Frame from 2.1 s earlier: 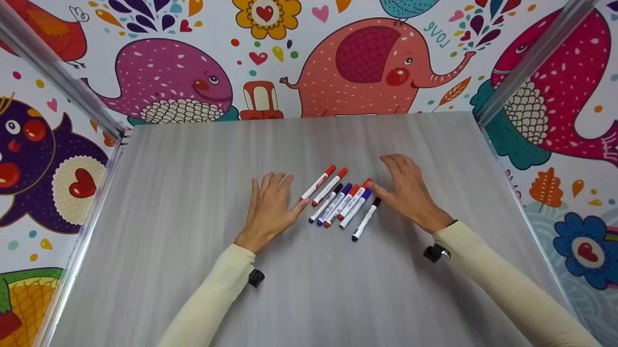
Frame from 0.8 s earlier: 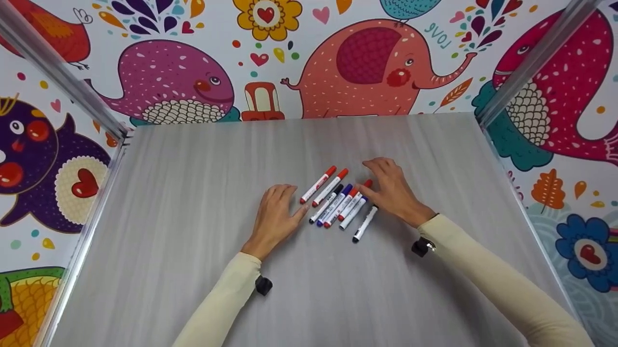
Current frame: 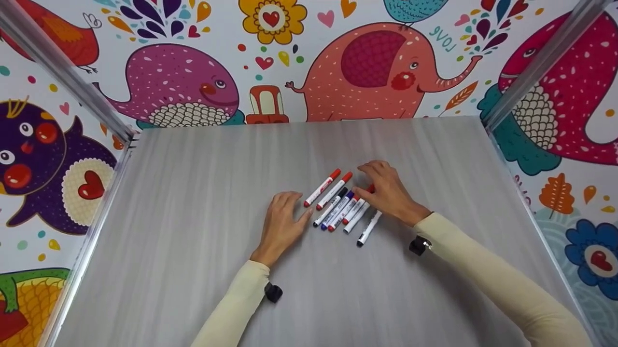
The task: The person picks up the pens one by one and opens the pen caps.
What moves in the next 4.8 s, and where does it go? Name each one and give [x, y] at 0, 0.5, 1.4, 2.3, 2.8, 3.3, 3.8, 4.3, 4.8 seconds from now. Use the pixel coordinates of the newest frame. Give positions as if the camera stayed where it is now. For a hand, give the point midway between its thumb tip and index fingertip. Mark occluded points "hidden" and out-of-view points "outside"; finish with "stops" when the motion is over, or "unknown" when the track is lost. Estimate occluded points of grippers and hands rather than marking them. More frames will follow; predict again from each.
red marker cap: [335, 173] [335, 173] [335, 173] [335, 173] [334, 173] [336, 175] [339, 177] [347, 182] [348, 186]
right hand: [354, 184] [353, 186] [341, 184] [336, 181] [333, 180] [335, 182] [338, 186] [344, 189] [349, 193]

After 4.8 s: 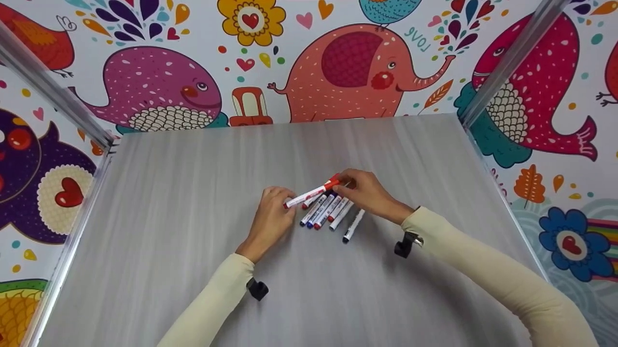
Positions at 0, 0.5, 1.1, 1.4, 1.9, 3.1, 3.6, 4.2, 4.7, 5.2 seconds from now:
white marker with red label: [307, 196] [305, 205] [307, 215] [307, 220] [309, 220] [314, 223] [315, 222] [320, 224] stops
red marker cap: [331, 183] [331, 197] [332, 210] hidden hidden hidden hidden hidden hidden hidden
left hand: [296, 207] [298, 214] [302, 223] [310, 228] [318, 229] [330, 230] [332, 231] [332, 233] stops
right hand: [333, 190] [334, 201] [332, 218] [333, 220] [331, 222] [333, 229] [332, 229] [330, 232] stops

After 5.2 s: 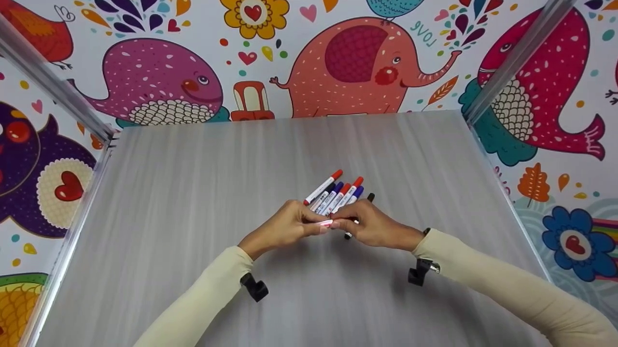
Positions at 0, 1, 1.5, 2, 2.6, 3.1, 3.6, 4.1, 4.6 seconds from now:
white marker with red label: [322, 223] [324, 221] [296, 203] [280, 197] [269, 194] [268, 191] stops
red marker cap: hidden [338, 221] [379, 179] [379, 180] [384, 181] [392, 178] stops
left hand: [331, 232] [328, 229] [297, 212] [285, 203] [273, 199] [271, 197] stops
right hand: [328, 232] [331, 228] [366, 186] [373, 187] [381, 189] [389, 186] stops

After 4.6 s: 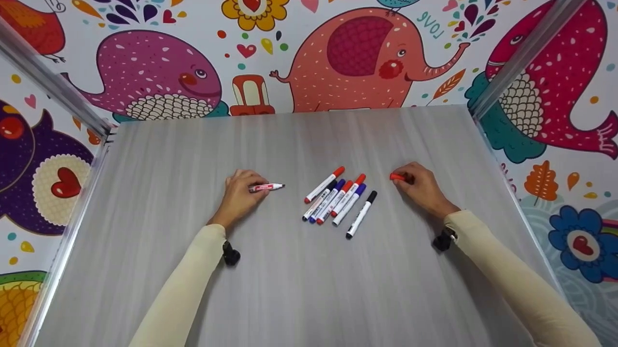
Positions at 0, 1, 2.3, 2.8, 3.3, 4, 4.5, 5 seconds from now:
left hand: [268, 192] [270, 189] [301, 197] [308, 200] [312, 199] [315, 198] [312, 192] [310, 199]
right hand: [394, 183] [393, 181] [356, 179] [349, 179] [345, 175] [342, 177] [341, 173] [344, 179]

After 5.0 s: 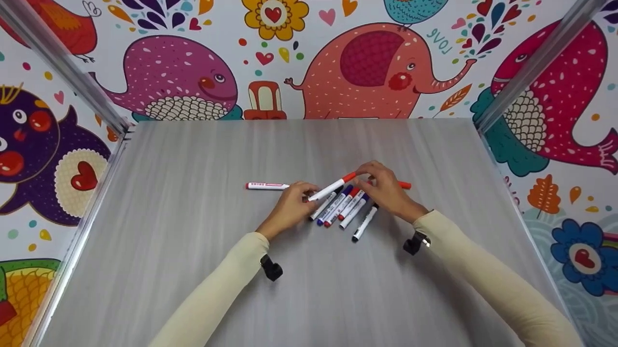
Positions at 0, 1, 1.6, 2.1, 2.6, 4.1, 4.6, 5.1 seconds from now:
white marker with red tip: [327, 189] [327, 206] [329, 212] [330, 218] [329, 219] [328, 221] [328, 225] [330, 227]
red marker cap: [350, 176] [349, 203] [348, 210] [345, 217] hidden hidden [347, 226] [348, 228]
left hand: [318, 201] [321, 214] [326, 217] [326, 224] [331, 225] [337, 231] stops
right hand: [352, 184] [349, 204] [344, 218] [342, 224] [341, 224] [344, 230] [342, 235] [342, 237]

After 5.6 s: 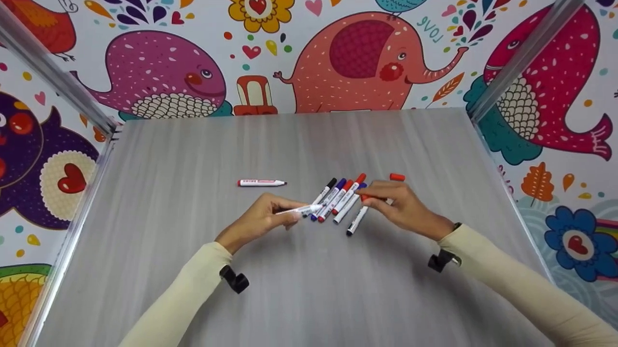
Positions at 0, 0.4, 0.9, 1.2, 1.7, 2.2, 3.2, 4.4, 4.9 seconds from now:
white marker with red tip: [299, 210] [294, 206] [283, 204] [276, 204] [271, 206] [265, 203] [265, 198] stops
red marker cap: [367, 198] [371, 193] [377, 192] [381, 189] [388, 188] [392, 188] [398, 188] stops
left hand: [307, 218] [301, 214] [287, 211] [279, 211] [273, 213] [266, 210] [264, 203] [266, 200] [267, 199]
right hand: [356, 208] [362, 204] [371, 200] [377, 198] [384, 196] [387, 196] [395, 193] stops

